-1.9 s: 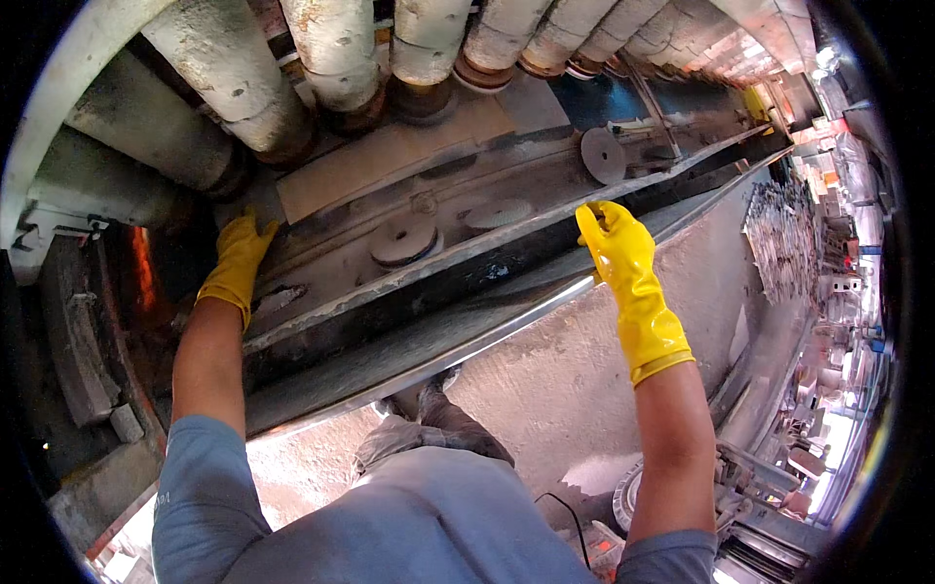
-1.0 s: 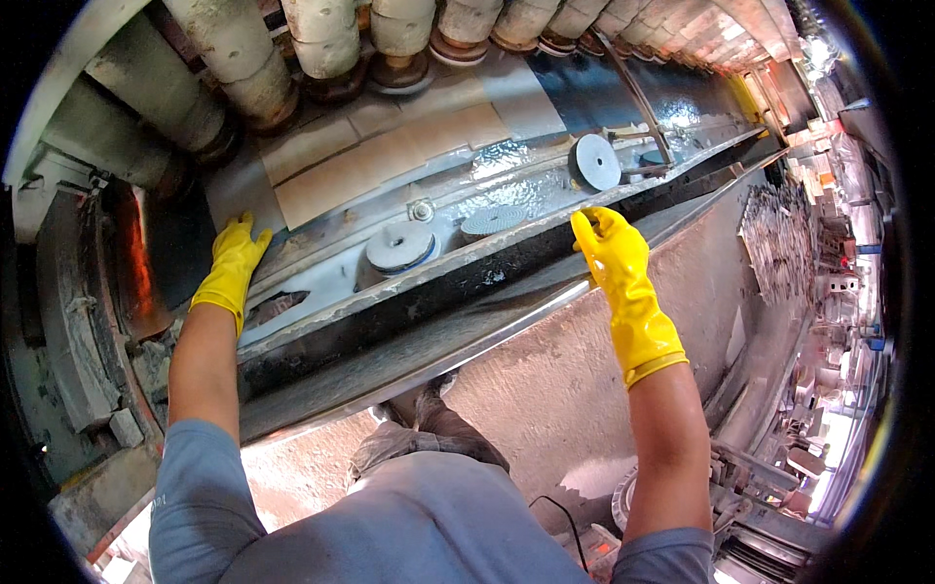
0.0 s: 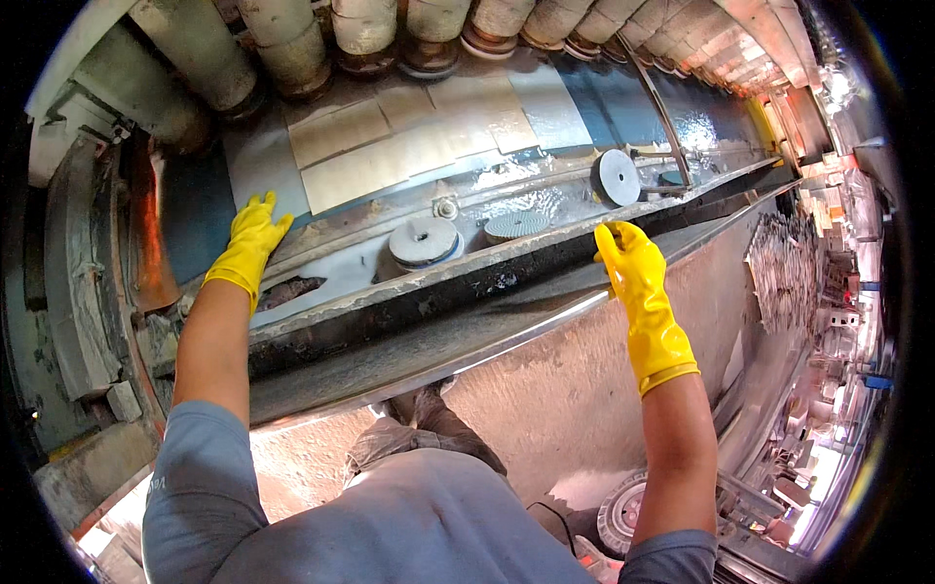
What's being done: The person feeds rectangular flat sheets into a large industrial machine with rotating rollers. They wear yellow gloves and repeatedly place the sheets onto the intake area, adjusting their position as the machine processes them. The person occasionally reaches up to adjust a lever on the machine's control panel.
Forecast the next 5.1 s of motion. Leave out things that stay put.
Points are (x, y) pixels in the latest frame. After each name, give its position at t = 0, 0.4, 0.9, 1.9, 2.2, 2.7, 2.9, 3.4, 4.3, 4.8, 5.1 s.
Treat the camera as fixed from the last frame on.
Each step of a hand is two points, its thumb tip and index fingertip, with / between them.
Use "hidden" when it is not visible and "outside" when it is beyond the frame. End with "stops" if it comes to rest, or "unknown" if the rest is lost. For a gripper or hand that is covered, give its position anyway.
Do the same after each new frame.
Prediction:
grey rectangular tile: (264, 171) (267, 177) (267, 178) hidden hidden hidden hidden (273, 195) (272, 180) (272, 176) (273, 173)
left hand: (287, 219)/(269, 192) (286, 219)/(269, 193) (288, 216)/(271, 190) (281, 252)/(261, 223) (271, 270)/(254, 238) (280, 273)/(258, 237) (288, 247)/(258, 225) (290, 219)/(265, 204) (292, 222)/(271, 199) stops
right hand: (601, 228)/(604, 229) (601, 228)/(603, 229) (601, 227)/(603, 229) (595, 215)/(601, 219) (596, 210)/(602, 213) (599, 215)/(605, 219) (598, 223)/(604, 225) (597, 226)/(602, 226) stops

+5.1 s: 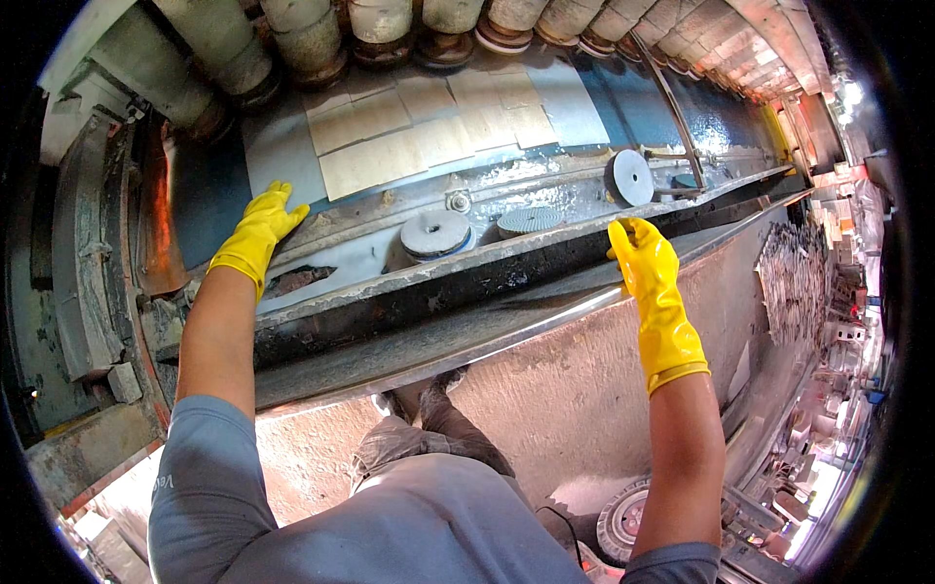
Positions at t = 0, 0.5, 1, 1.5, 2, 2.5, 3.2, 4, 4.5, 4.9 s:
grey rectangular tile: (283, 158) (284, 155) (286, 166) (288, 172) (291, 177) hidden hidden (295, 179) (293, 172) (287, 166)
left hand: (302, 211)/(284, 186) (303, 212)/(285, 185) (304, 211)/(286, 184) (304, 212)/(287, 184) (307, 210)/(288, 183) (308, 241)/(285, 213) (300, 266)/(279, 229) (297, 207)/(276, 187) stops

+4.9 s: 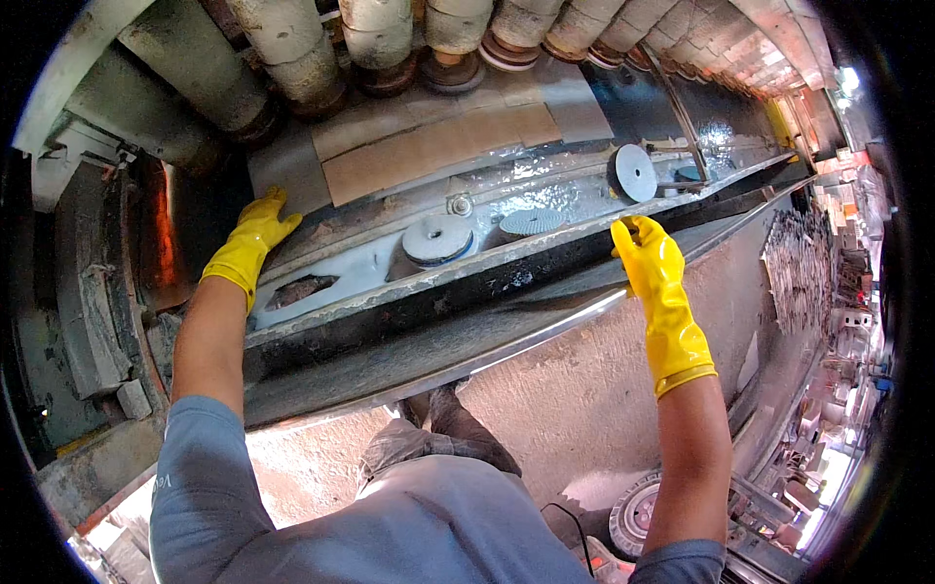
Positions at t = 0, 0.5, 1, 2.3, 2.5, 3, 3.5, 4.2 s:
right hand: (618, 226)/(623, 227) (618, 224)/(623, 228) (618, 222)/(623, 228) (618, 223)/(623, 227) (619, 223)/(624, 226) (619, 214)/(625, 217) stops

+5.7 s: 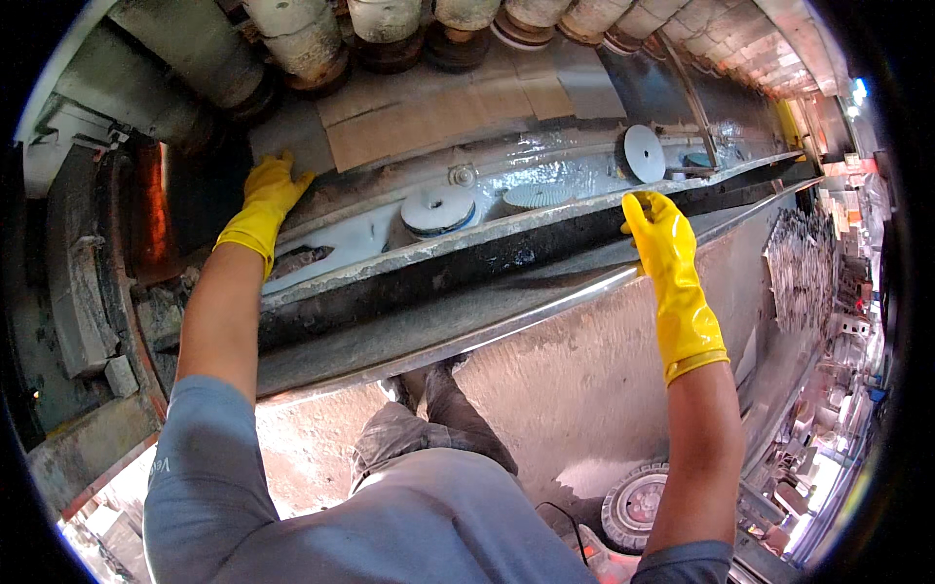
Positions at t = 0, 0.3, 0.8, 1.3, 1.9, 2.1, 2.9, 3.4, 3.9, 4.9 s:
grey rectangular tile: (289, 139) (290, 141) (290, 136) (290, 132) (294, 140) (296, 142) (304, 148) hidden hidden (305, 155)
right hand: (629, 198)/(631, 201) (627, 203)/(630, 207) (637, 189)/(637, 189) (638, 190)/(638, 190) (639, 191)/(638, 191) (637, 190)/(637, 189) (633, 189)/(635, 190) (628, 185)/(635, 185) (630, 175)/(638, 179) (630, 191)/(633, 193)

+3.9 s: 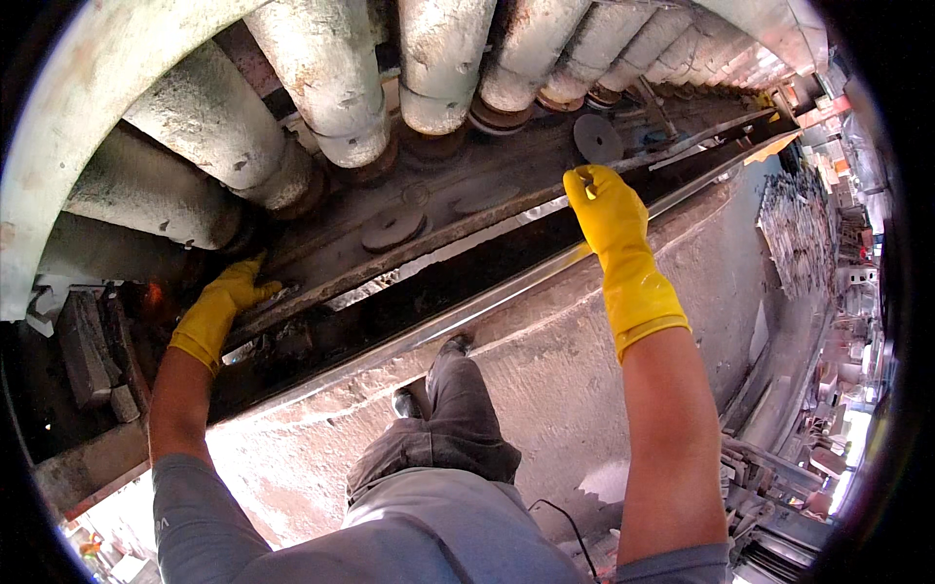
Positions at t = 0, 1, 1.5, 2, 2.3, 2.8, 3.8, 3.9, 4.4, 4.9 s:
grey rectangular tile: hidden (281, 207) (276, 197) (270, 192) (270, 187) (268, 183) (271, 192) (271, 192) (272, 192) (285, 202)
left hand: (276, 289)/(260, 250) (282, 231)/(257, 215) (282, 232)/(260, 211) (281, 232)/(261, 210) (281, 232)/(262, 210) (281, 234)/(261, 210) (280, 234)/(263, 208) (279, 234)/(263, 208) (280, 234)/(262, 207) (285, 229)/(263, 207)
right hand: (569, 173)/(582, 175) (574, 189)/(582, 189) stops

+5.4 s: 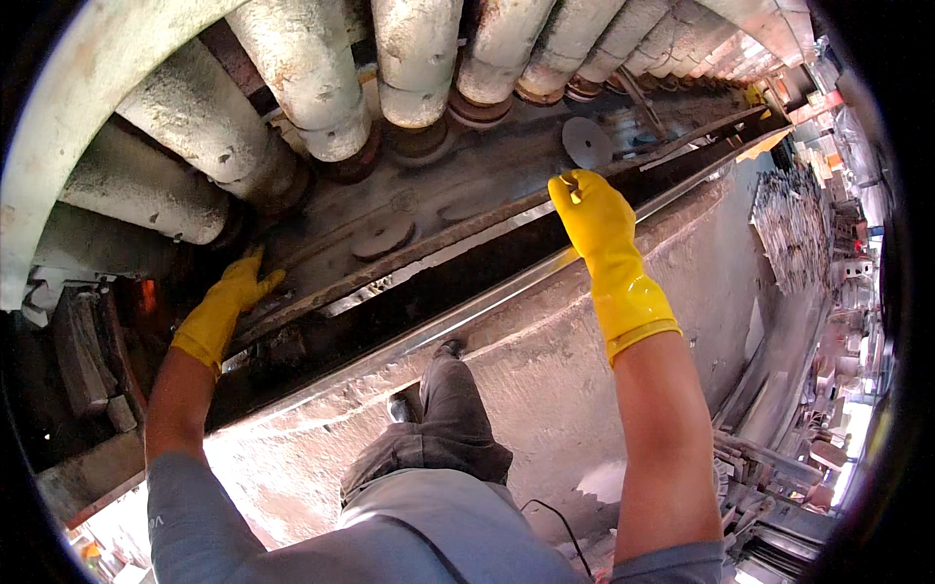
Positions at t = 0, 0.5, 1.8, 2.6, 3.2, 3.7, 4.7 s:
grey rectangular tile: hidden hidden (271, 206) (266, 196) (263, 189) (262, 188) (270, 202)
left hand: (280, 276)/(256, 244) (280, 291)/(260, 257) (286, 243)/(261, 219) stops

